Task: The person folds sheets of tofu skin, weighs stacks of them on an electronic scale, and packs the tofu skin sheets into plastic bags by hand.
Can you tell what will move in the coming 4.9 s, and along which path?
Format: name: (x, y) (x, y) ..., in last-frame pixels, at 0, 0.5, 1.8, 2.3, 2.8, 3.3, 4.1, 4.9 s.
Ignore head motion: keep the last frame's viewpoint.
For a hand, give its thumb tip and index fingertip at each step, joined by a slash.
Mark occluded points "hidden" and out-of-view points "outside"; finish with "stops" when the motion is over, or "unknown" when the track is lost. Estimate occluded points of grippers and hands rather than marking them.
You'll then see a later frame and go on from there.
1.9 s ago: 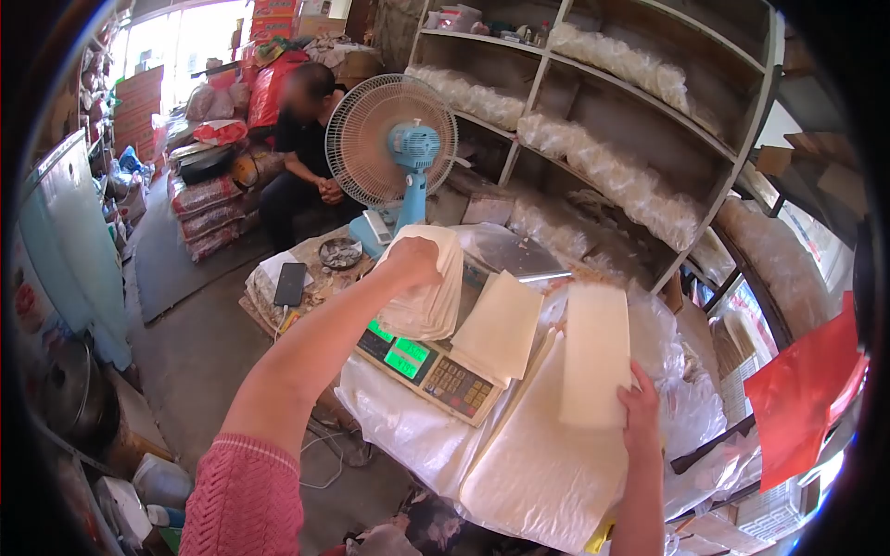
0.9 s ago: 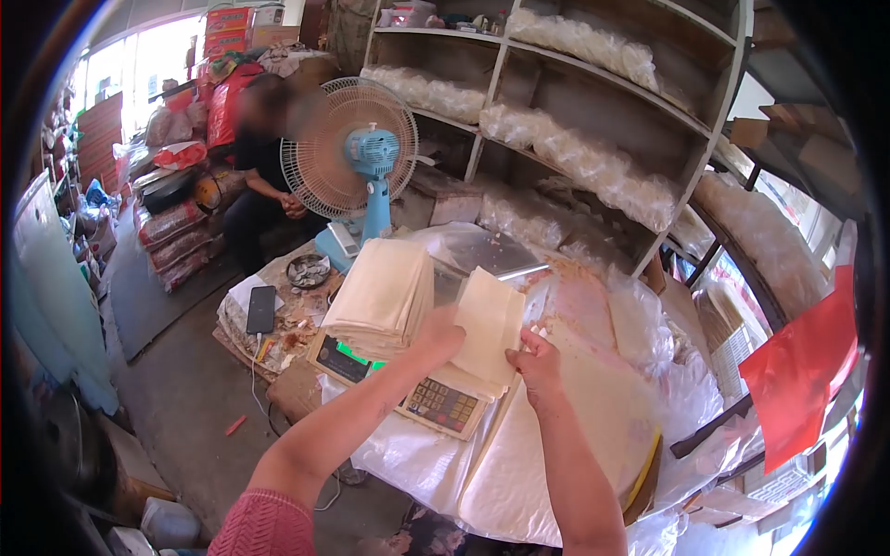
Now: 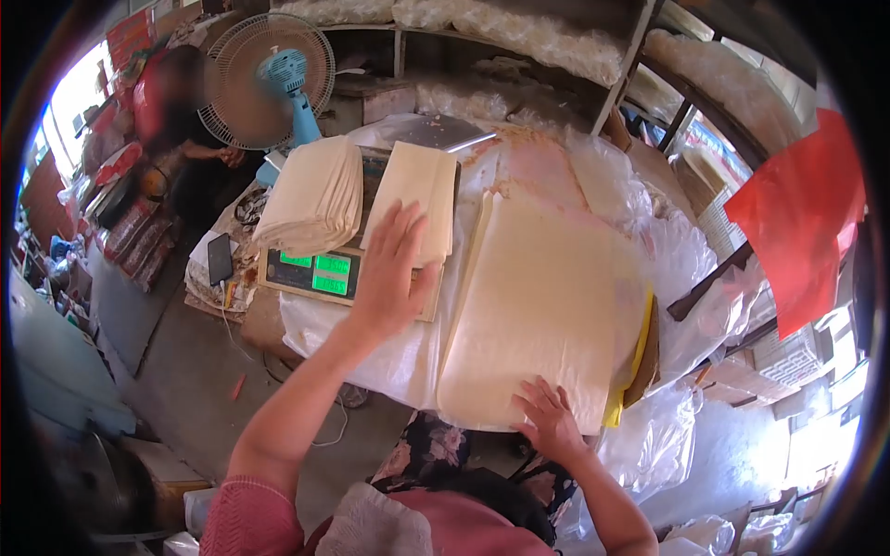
tofu skin sheet: (531, 309) (546, 314) (554, 320) (561, 315) (563, 300) (571, 289) (540, 327) (547, 303)
left hand: (428, 266)/(423, 225) (454, 403)/(471, 396) (453, 379)/(480, 362) (468, 330)/(461, 333) (511, 353)/(507, 316) (490, 357)/(501, 329) (499, 378)/(505, 338) (527, 339)/(514, 300)
right hand: (519, 425)/(520, 397) (530, 400)/(539, 396) (572, 435)/(565, 420) (643, 367)/(637, 346) (609, 336)/(626, 323) (551, 352)/(556, 324) (575, 371)/(586, 355) (582, 335)/(599, 313)

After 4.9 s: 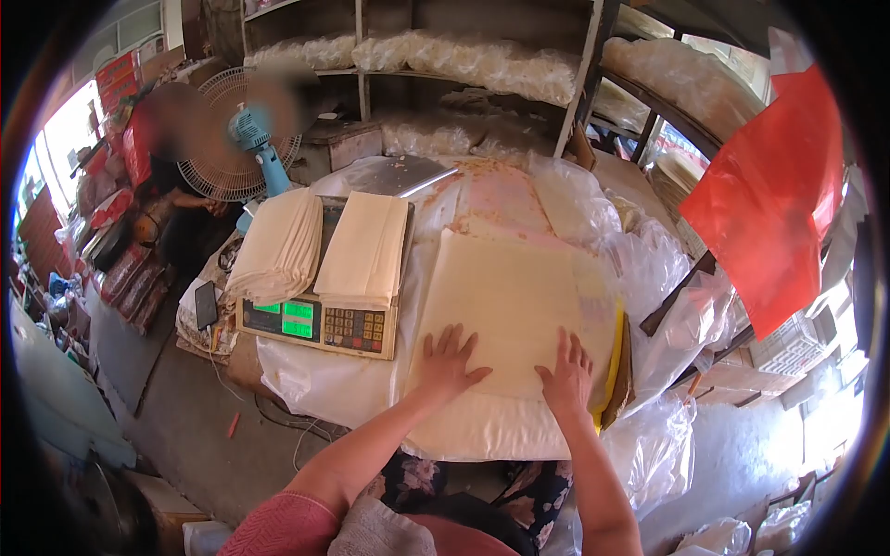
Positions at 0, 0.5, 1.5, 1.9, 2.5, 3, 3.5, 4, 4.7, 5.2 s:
tofu skin sheet: (503, 334) (480, 349) (353, 247) (356, 243) (356, 243) hidden hidden hidden hidden hidden
folded tofu skin sheet: (275, 236) (275, 236) (278, 238) (282, 238) (261, 151) (365, 237) stops
tofu skin sheet: hidden hidden (458, 355) (458, 355) (458, 355) (458, 355) (458, 355) (458, 355) (487, 329) (500, 345)
left hand: (486, 370)/(471, 333) (472, 385)/(438, 348) (277, 250)/(272, 241) (265, 228)/(259, 211) (227, 182)/(234, 164) (334, 233)/(341, 231) (339, 239)/(337, 205) (363, 257)/(350, 228) (426, 445)/(438, 429) (418, 410)/(418, 383)
right hand: (541, 362)/(558, 338) (509, 398)/(520, 372) (389, 259)/(400, 223) (457, 304)/(465, 266) (473, 318)/(476, 298) (396, 255)/(413, 235) (376, 265)/(395, 245) (441, 424)/(444, 392) (514, 391)/(517, 389) (503, 462)/(501, 454)

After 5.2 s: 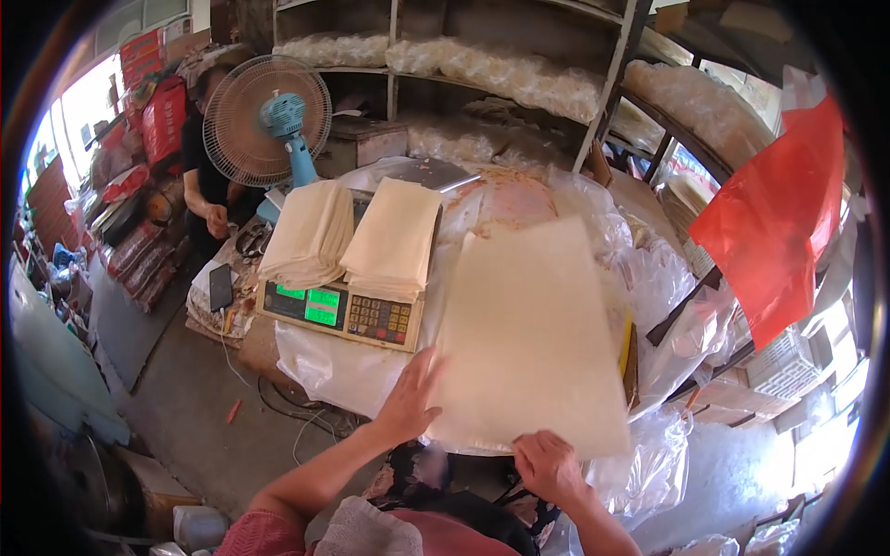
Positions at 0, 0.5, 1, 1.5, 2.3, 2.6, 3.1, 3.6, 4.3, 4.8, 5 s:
tofu skin sheet: (526, 341) (530, 345) (524, 339) (536, 337) (516, 347) (513, 372) (518, 340) (511, 339) (394, 230) (384, 225) hidden
folded tofu skin sheet: (302, 227) (302, 227) (302, 227) (302, 227) (302, 227) (302, 227) (302, 227) (302, 227) (304, 223) (307, 146) (387, 207)
left hand: (441, 400)/(442, 374) (443, 358)/(434, 352) (475, 399)/(473, 367) (453, 364)/(440, 336) (470, 410)/(474, 366) (449, 381)/(448, 357) (487, 362)/(484, 333) (470, 370)/(467, 350) (313, 213)/(306, 212) (265, 161)/(273, 164) (357, 200)/(359, 208)
right hand: (521, 453)/(520, 445) (586, 407)/(589, 392) (561, 388)/(577, 361) (541, 393)/(532, 365) (529, 412)/(544, 361) (550, 411)/(559, 380) (536, 370)/(554, 342) (533, 355)/(549, 328) (420, 225)/(435, 211) (434, 190)/(442, 183) (409, 209)/(420, 192)

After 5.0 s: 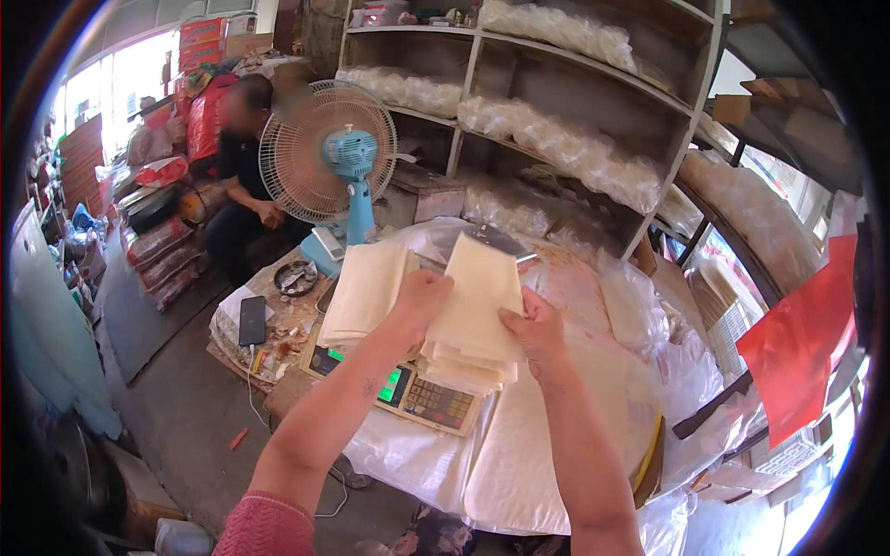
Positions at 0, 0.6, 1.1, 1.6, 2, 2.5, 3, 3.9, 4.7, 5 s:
folded tofu skin sheet: (476, 297) (479, 312) (476, 313) stops
tofu skin sheet: (535, 438) (535, 438) (535, 438) (535, 438) (535, 438) (576, 441) (630, 392) (588, 440) (610, 448) (564, 475)
left hand: (445, 284)/(444, 292) (467, 317)/(463, 296) (478, 343)/(453, 300) (478, 373)/(477, 333) (478, 509)/(493, 509) (494, 537)/(507, 526) (495, 527)/(508, 510) (514, 449)/(504, 432) (528, 473)/(534, 452) (498, 485)/(506, 453)
right hand: (503, 308)/(508, 286) (506, 321)/(514, 312) (494, 331)/(511, 307) (513, 500)/(521, 459) (525, 523)/(526, 512) (529, 512)/(533, 504) (646, 430)/(651, 429) (610, 490)/(616, 482) (578, 492)/(582, 464) (574, 525)/(577, 509)

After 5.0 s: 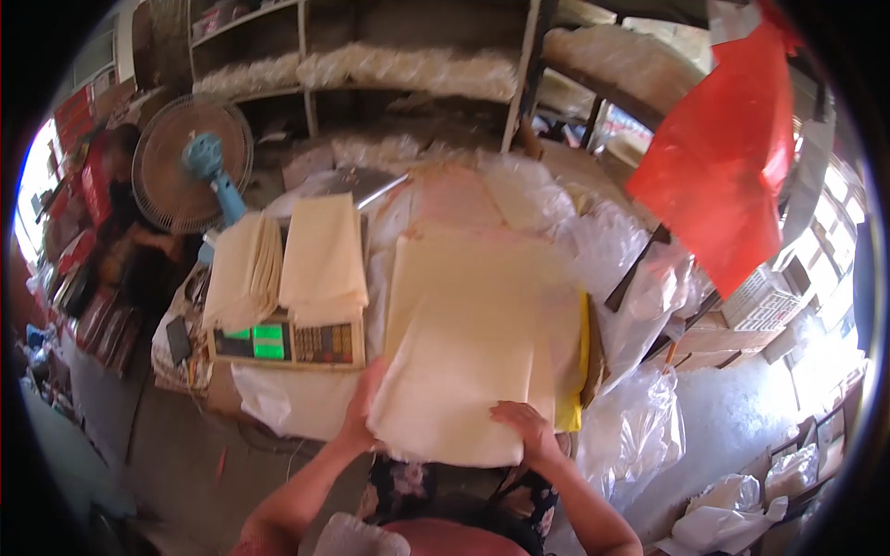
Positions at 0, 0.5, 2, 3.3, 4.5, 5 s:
tofu skin sheet: (456, 382) (465, 360) (335, 211) (261, 282) hidden hidden
folded tofu skin sheet: (241, 267) (241, 267) (240, 270) (286, 187) (320, 249) (320, 249)
tofu skin sheet: hidden hidden (387, 362) (387, 362) (387, 362) (428, 330)
left hand: (401, 410)/(389, 373) (431, 414)/(430, 377) (252, 246)/(231, 238) (237, 203)/(243, 197) (311, 291)/(296, 255) (428, 456)/(434, 437)
right hand: (503, 436)/(498, 417) (505, 400)/(521, 365) (363, 249)/(375, 217) (324, 311)/(321, 301) (441, 437)/(436, 424) (482, 380)/(480, 378)

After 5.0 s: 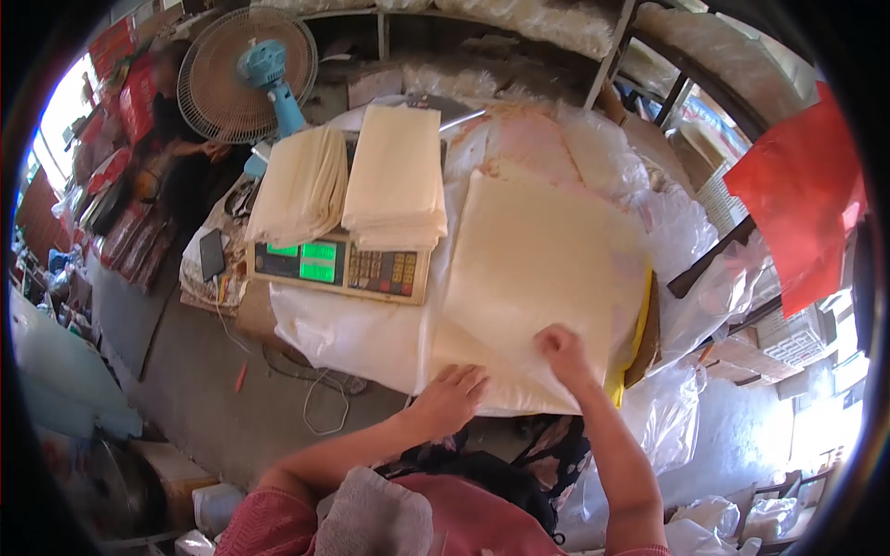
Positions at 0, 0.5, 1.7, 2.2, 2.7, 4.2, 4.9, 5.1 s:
tofu skin sheet: (528, 275) (557, 250) (710, 193) (746, 194) (640, 370) (584, 316) (548, 289) (560, 295)
left hand: (475, 410)/(487, 391) (476, 405)/(486, 379) (561, 349)/(565, 310) (538, 330)/(552, 292) (474, 392)/(468, 361) (457, 348)/(454, 330) (483, 366)/(486, 329) (466, 348)/(477, 324)

